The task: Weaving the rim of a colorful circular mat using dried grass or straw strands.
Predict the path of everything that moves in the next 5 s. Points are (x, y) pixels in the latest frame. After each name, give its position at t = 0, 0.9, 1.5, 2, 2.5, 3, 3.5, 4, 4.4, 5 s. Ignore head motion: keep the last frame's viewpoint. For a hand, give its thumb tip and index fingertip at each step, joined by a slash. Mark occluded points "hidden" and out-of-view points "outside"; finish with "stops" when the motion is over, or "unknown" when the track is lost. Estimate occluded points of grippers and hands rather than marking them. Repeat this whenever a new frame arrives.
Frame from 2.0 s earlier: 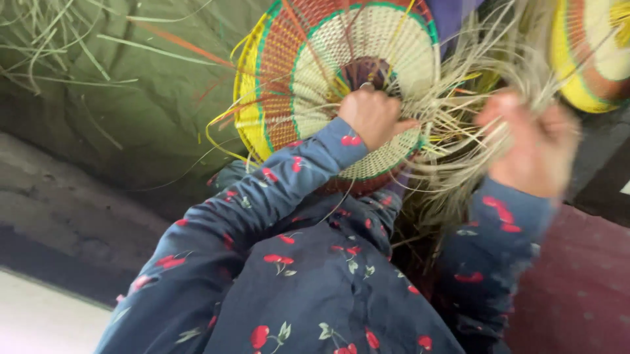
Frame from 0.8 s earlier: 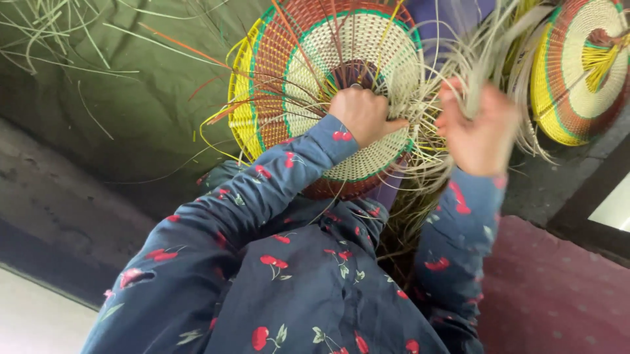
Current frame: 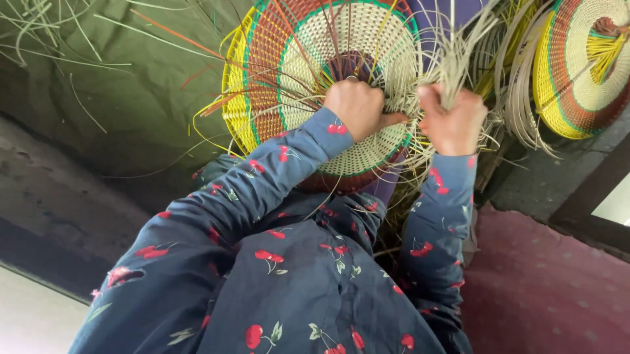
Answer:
colorful round woven mat: (330, 84) (326, 85) (324, 85) (321, 85) (321, 85) (322, 86) (326, 87) (323, 86) (352, 107) (352, 107)
bunch of pale straw strands: (448, 84) (439, 86) (436, 79) (418, 129) (411, 134) (435, 109) (463, 85) (434, 117) (470, 116) (476, 111)
left hand: (400, 122)/(364, 109) (392, 115)/(367, 106) (392, 115)/(363, 108) (399, 115)/(358, 110) (398, 113)/(355, 111) (392, 118)/(360, 110) (405, 117)/(362, 108) (399, 115)/(363, 106) (409, 106)/(429, 46) (469, 1)/outside
right hand: (422, 91)/(422, 98) (415, 90)/(414, 88) (418, 86)/(423, 86) (376, 170)/(376, 168) (374, 178)/(373, 175) (411, 129)/(406, 141) (444, 94)/(444, 86) (395, 142)/(397, 137) (435, 142)/(439, 127) (444, 195)/(448, 185)

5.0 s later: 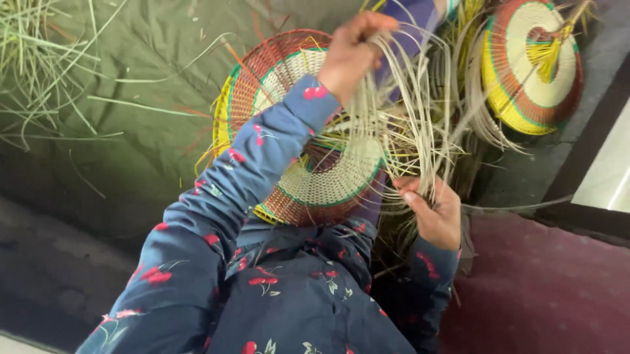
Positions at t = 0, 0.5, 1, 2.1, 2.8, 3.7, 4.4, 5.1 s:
colorful round woven mat: (303, 130) (303, 130) (303, 130) (291, 145) (320, 129) (315, 128) stops
bunch of pale straw strands: (413, 123) (500, 177) (407, 107) (395, 167) (413, 147) (396, 146) (398, 141) (396, 147)
left hand: (387, 39)/(394, 27) (485, 148)/(564, 113) outside/(414, 1) (365, 208)/(377, 186) (377, 153)/(400, 141) (366, 160)/(353, 156) (360, 154)/(354, 152) (354, 151)/(349, 155)
right hand: (407, 200)/(407, 190) (459, 197)/(456, 186) (409, 231)/(408, 225) (394, 287)/(379, 272) (387, 208)/(398, 189) (405, 161)/(405, 154) (443, 164)/(461, 166) (382, 176)/(390, 162)

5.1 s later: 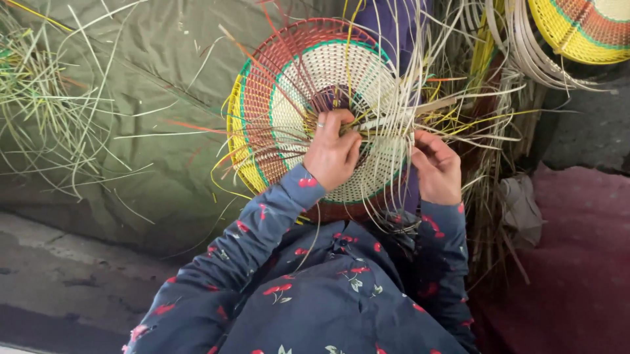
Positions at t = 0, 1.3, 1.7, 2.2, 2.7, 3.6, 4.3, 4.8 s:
left hand: (360, 138)/(355, 143) (361, 144)/(354, 147) (359, 154)/(344, 152) (353, 141)/(349, 145) (363, 147)/(351, 148) (354, 146)/(344, 145) (359, 143)/(347, 142) (360, 143)/(347, 142)
right hand: (406, 151)/(411, 134) (404, 151)/(415, 138) (386, 158)/(397, 128) (390, 153)/(396, 128) (387, 156)/(398, 125) (395, 148)/(411, 130) (375, 155)/(394, 123) (424, 125)/(408, 121)

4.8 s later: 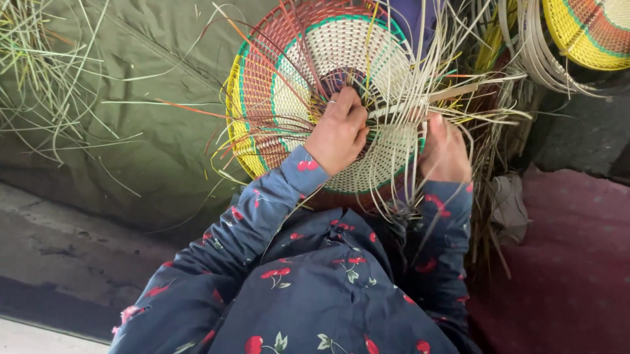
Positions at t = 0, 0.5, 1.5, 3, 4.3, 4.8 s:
bunch of pale straw strands: (413, 104) (415, 101) (415, 105) (412, 102) (424, 97) (423, 99)
left hand: (369, 130)/(356, 128) (370, 131)/(357, 127) (367, 134)/(354, 133) (385, 121)/(407, 116) (401, 126)/(398, 121) (409, 126)/(404, 123)
right hand: (435, 117)/(420, 112) (404, 122)/(409, 110) (428, 130)/(423, 118) (419, 119)/(422, 117) (450, 111)/(448, 112) (411, 141)/(425, 119)

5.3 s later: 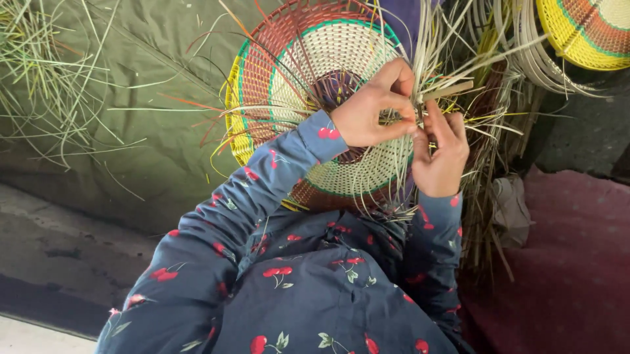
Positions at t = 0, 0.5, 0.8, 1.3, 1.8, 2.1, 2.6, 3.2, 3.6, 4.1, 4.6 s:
colorful round woven mat: (323, 103) (327, 104) (327, 103) (321, 99) (321, 98) (317, 104) (310, 99) (308, 99) (297, 99) (295, 111) (299, 108)
bunch of pale straw strands: (419, 93) (415, 105) (417, 109) (419, 98) (425, 95) (424, 98) (408, 92) (412, 97) (400, 95) (406, 76) (405, 81)
left hand: (411, 127)/(407, 123) (381, 76)/(409, 81) (321, 30)/(325, 1) (411, 124)/(407, 128) (411, 121)/(404, 121) (413, 124)/(399, 126) (511, 141)/(494, 147) (397, 124)/(384, 135) (389, 124)/(386, 122) (429, 110)/(423, 120) (425, 94)/(440, 92)
right hand: (416, 130)/(428, 103) (431, 127)/(431, 113) (437, 123)/(434, 119) (417, 118)/(418, 123) (437, 120)/(438, 112) (409, 139)/(415, 130) (410, 134)/(408, 129) (412, 123)/(410, 121) (405, 120)/(406, 115) (399, 129)/(404, 120) (413, 111)/(412, 109)

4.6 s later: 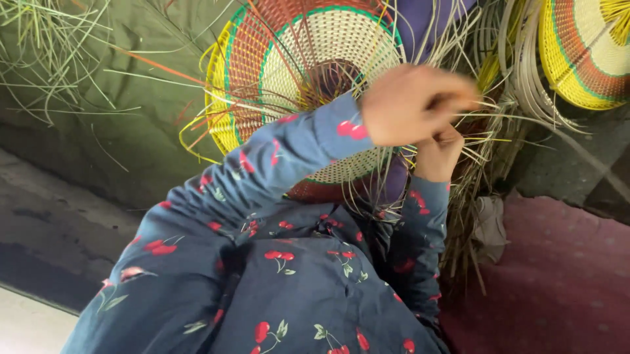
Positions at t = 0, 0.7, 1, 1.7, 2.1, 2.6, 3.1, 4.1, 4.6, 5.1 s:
colorful round woven mat: (310, 93) (317, 96) (318, 87) (335, 92) (333, 91) (327, 93) (326, 91) (330, 90) (323, 89) (337, 94)
bunch of pale straw strands: (428, 88) (418, 96) (415, 96) (432, 104) (435, 104) (432, 104) (429, 109) (433, 111) (427, 110) (426, 116)
left hand: (456, 103)/(471, 104) (393, 106)/(409, 121) (392, 112)/(407, 114) (420, 133)/(406, 129) (421, 129)/(423, 125) (406, 113)/(420, 126) (396, 121)/(412, 130) (412, 118)/(422, 108) (411, 125)/(412, 109) (341, 124)/(322, 115)
right hand: (422, 121)/(422, 118) (422, 122)/(430, 125) (421, 123)/(417, 113) (422, 145)/(430, 125) (425, 126)/(432, 120) (434, 127)/(437, 125) (426, 128)/(424, 124) (417, 144)/(415, 123) (417, 148)/(415, 129) (432, 143)/(435, 126)

